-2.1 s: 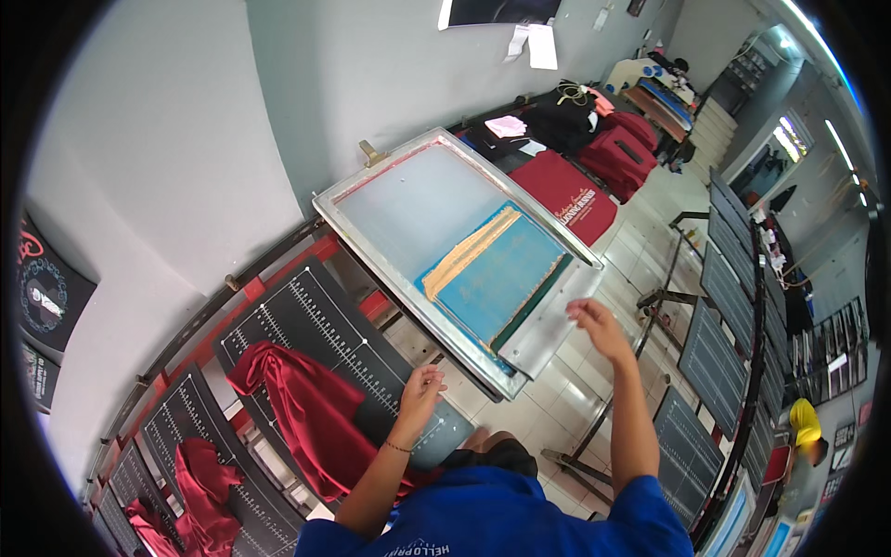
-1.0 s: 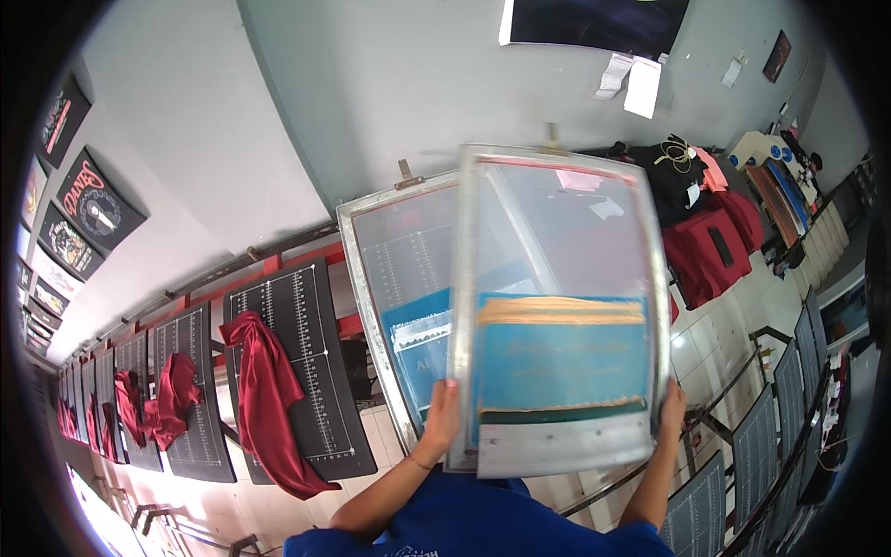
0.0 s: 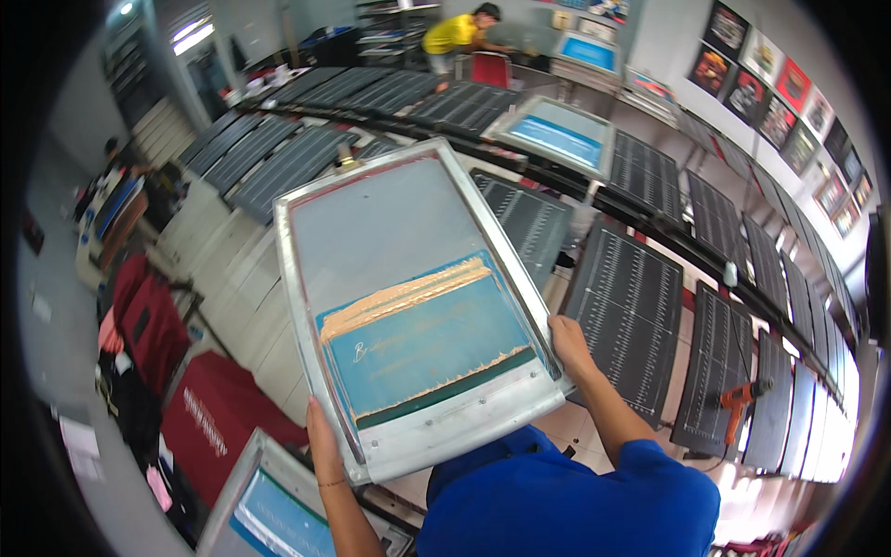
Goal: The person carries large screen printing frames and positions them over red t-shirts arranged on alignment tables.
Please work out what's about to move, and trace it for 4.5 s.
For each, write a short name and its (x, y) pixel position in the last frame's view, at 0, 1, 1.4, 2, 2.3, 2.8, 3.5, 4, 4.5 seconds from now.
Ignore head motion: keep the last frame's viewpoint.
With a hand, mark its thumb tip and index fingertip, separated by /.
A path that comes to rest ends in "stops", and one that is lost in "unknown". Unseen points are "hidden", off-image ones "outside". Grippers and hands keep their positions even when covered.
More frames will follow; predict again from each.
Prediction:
screen printing frame with orange ink: (411, 299) (488, 262) (484, 259) (486, 262) (484, 268) (477, 274) hidden hidden hidden
screen printing frame with white ink: (278, 515) (278, 515) (278, 515) (278, 515) (278, 515) (278, 515) outside stops
left hand: (308, 399)/(326, 392) (387, 257)/(392, 272) (386, 250)/(393, 265) (389, 264)/(385, 274) (390, 265)/(386, 277) (350, 389)/(351, 389) outside outside outside
right hand: (553, 319)/(545, 328) (552, 358)/(542, 361) (544, 355)/(536, 359) (543, 356)/(532, 362) (541, 358)/(531, 363) (517, 293)/(520, 285) (234, 457)/(236, 451) (236, 460)/(248, 457) (243, 459)/(255, 458)

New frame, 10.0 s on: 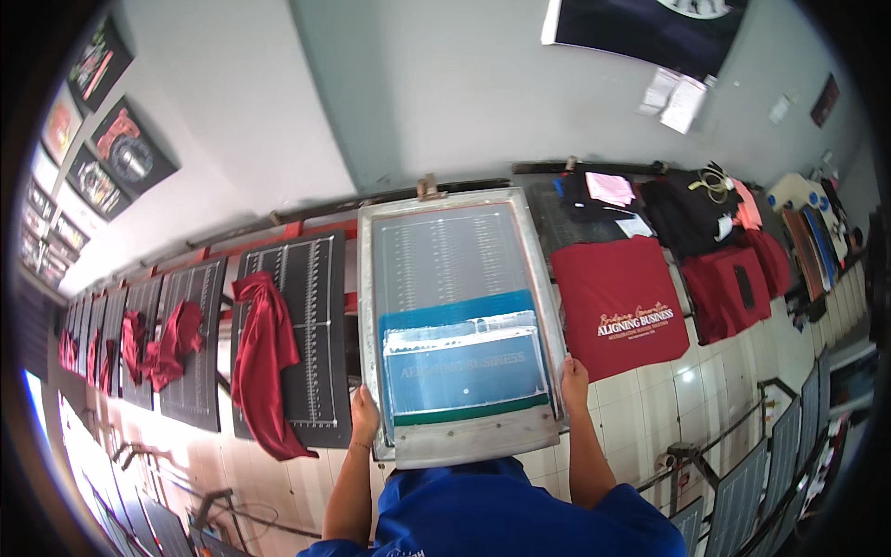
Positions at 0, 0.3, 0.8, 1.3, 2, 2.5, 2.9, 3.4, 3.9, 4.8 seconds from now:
screen printing frame with white ink: (458, 322) (461, 319) (497, 328) (520, 335) (520, 343) (514, 335) (463, 308) (299, 345) (169, 393) (97, 398)
right hand: (569, 358)/(565, 362) (561, 356)/(558, 361) (557, 369)/(555, 372) (557, 367)/(554, 374) (568, 377)/(560, 387) (570, 381)/(562, 389) (574, 386)/(567, 390) (454, 360)/(457, 372) (243, 345)/(251, 355) (114, 356)/(119, 360)

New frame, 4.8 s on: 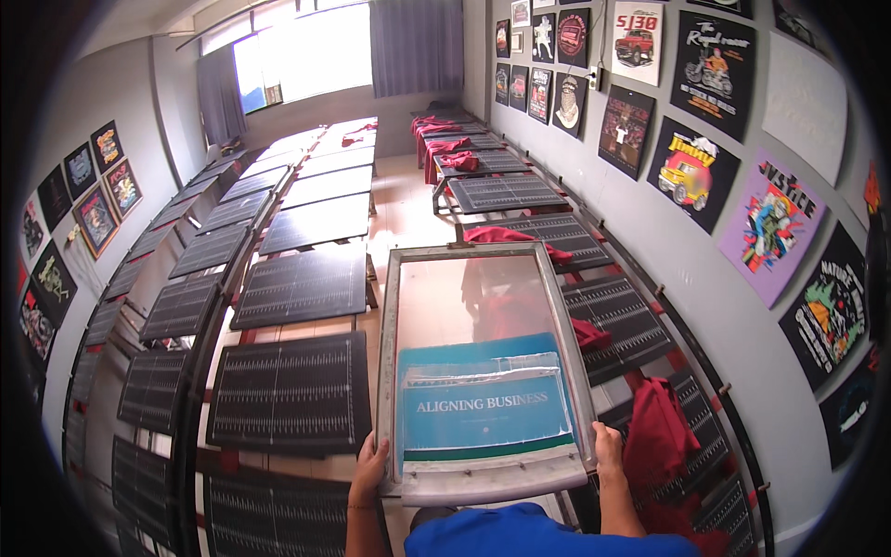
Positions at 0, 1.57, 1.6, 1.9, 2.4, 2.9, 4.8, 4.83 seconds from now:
screen printing frame with white ink: (479, 368) (500, 191) (502, 192) (507, 190) (506, 189) (479, 152) (427, 108) (427, 108)
left hand: (386, 440)/(387, 429) (459, 173)/(457, 178) (460, 174)/(458, 178) (467, 172)/(468, 178) (464, 174)/(465, 180) (433, 149)/(435, 154) (403, 109)/(404, 112) (404, 108)/(404, 111)
right hand: (596, 424)/(596, 440) (484, 237)/(479, 244) (484, 237)/(479, 244) (491, 231)/(483, 237) (490, 231)/(485, 237) (494, 184)/(495, 194) (433, 122)/(431, 123) (433, 122)/(431, 123)

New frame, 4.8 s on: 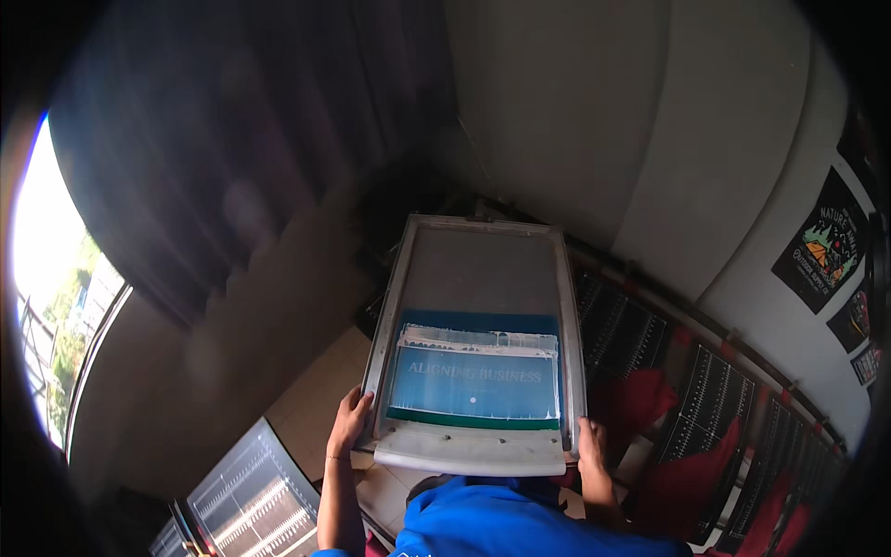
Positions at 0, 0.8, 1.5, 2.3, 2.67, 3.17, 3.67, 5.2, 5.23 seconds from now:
screen printing frame with white ink: (477, 337) (450, 406) (429, 403) (605, 512) outside outside outside outside outside
left hand: (370, 395)/(368, 388) (333, 435)/(339, 424) (323, 430)/(330, 422) (495, 456)/(503, 446) (566, 531)/(572, 529) outside outside (685, 543)/(688, 539) (689, 538)/(691, 534)
right hand: (580, 419)/(582, 433) (539, 507)/(531, 509) (520, 493)/(515, 497) outside outside outside outside outside outside

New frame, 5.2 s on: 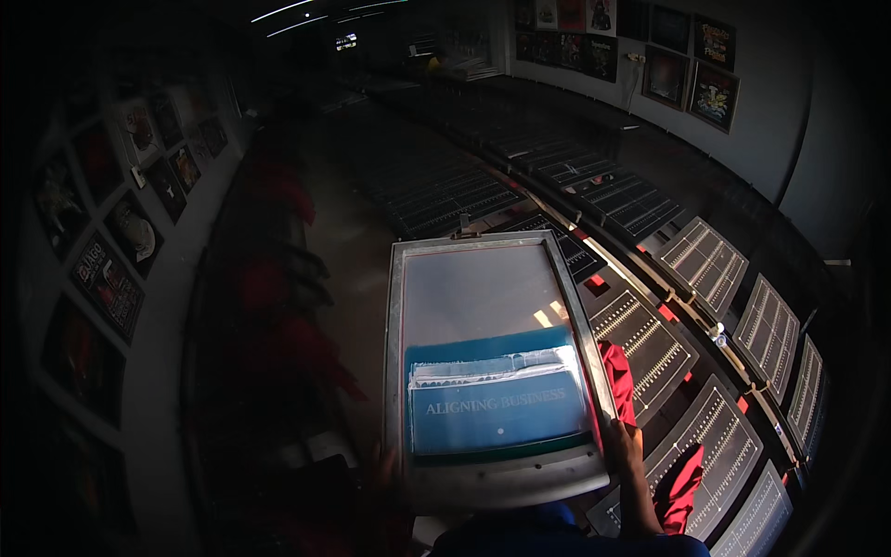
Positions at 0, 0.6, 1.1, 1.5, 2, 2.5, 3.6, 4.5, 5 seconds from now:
screen printing frame with white ink: (493, 363) (342, 241) (351, 178) (368, 151) (386, 156) (394, 154) (388, 128) (294, 116) (283, 113)
left hand: (394, 455)/(387, 444) (294, 315)/(295, 313) (299, 214)/(301, 215) (315, 170)/(318, 172) (345, 153)/(348, 158) (356, 151)/(358, 156) (345, 133)/(350, 136) (271, 134)/(271, 136) (267, 128)/(268, 129)
right hand: (618, 426)/(613, 439) (438, 250)/(441, 259) (410, 196)/(412, 207) (400, 178)/(402, 189) (374, 200)/(370, 208) (380, 196)/(375, 203) (388, 165)/(391, 171) (326, 113)/(327, 117) (312, 107)/(314, 110)

